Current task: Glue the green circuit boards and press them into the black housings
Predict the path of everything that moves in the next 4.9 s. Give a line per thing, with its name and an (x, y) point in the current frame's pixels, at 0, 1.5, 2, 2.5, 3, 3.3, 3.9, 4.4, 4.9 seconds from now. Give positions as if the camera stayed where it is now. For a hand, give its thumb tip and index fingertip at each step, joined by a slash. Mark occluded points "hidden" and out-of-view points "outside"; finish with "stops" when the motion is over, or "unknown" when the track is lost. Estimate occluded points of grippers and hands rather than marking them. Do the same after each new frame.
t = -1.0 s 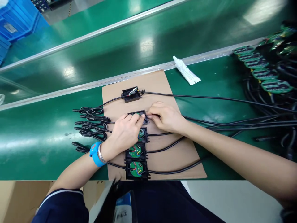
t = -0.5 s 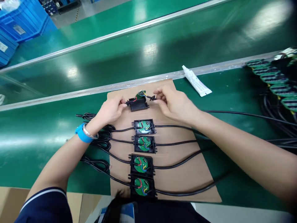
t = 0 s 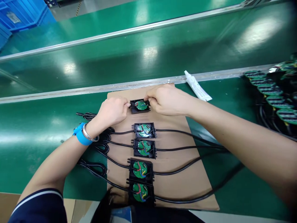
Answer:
black housing with green circuit board and cables: (140, 106) (142, 115) (142, 115) (143, 115) (144, 117) (146, 115) stops
left hand: (127, 105)/(126, 107) (131, 115)/(130, 120) (129, 117)/(127, 118) (129, 117)/(125, 116) (135, 120)/(138, 116) (139, 121)/(142, 122) (138, 122)/(142, 121) (141, 120)/(148, 115) (143, 121)/(149, 116)

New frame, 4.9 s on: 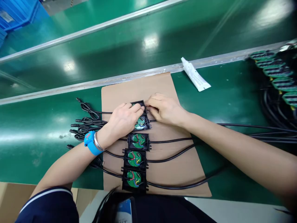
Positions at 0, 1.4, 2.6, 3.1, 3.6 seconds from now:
black housing with green circuit board and cables: (138, 107) (135, 115) hidden hidden hidden
bunch of assembled black housings with boards and cables: (137, 149) (137, 149) (115, 117) (47, 79) (94, 56)
left hand: (136, 114)/(143, 109) (115, 162)/(118, 136) unknown
right hand: (149, 106)/(146, 109) (147, 156)/(141, 138) (216, 121)/(201, 115) outside outside

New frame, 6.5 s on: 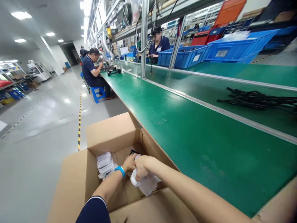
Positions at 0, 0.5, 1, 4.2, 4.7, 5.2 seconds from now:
white plastic packet of housings: (145, 180) (199, 180) (286, 180) hidden hidden hidden
white plastic packet of housings: hidden (136, 159) (211, 136) hidden hidden hidden

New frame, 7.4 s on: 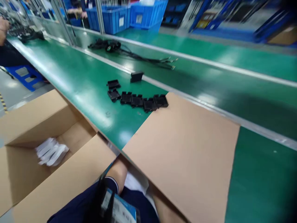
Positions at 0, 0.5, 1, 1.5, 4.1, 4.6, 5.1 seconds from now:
set of empty black housings: (143, 102) (143, 102) (143, 102) (132, 98) (211, 103) stops

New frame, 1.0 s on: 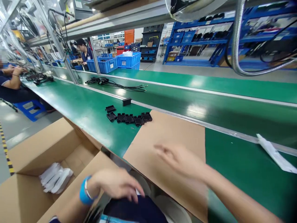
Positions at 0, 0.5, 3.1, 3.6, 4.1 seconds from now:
set of empty black housings: (134, 119) (127, 119) (179, 117) stops
left hand: (131, 188)/(143, 190) (115, 118)/(118, 119) unknown

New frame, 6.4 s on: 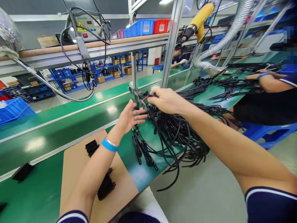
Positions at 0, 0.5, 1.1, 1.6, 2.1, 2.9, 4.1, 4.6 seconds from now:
bunch of three green circuit boards with black cables: (138, 99) (160, 82) (95, 124) (84, 115) (99, 138) (94, 146) hidden (89, 158)
pair of green circuit boards with black cables: (135, 127) hidden hidden (134, 132) (134, 132) (133, 127) (91, 138) (81, 125)
left hand: (132, 101)/(140, 105) (160, 85)/(167, 105) (53, 157)/(127, 126) (112, 168)/(134, 130) (59, 177)/(65, 164) (104, 157)/(103, 146) (116, 143)/(118, 137) (118, 174)/(126, 160)
right hand: (147, 99)/(149, 102) (220, 97)/(201, 101) (138, 171)/(139, 159) (108, 83)/(122, 95) (127, 94)/(136, 100) (137, 136)/(141, 134) (160, 90)/(166, 100) unknown

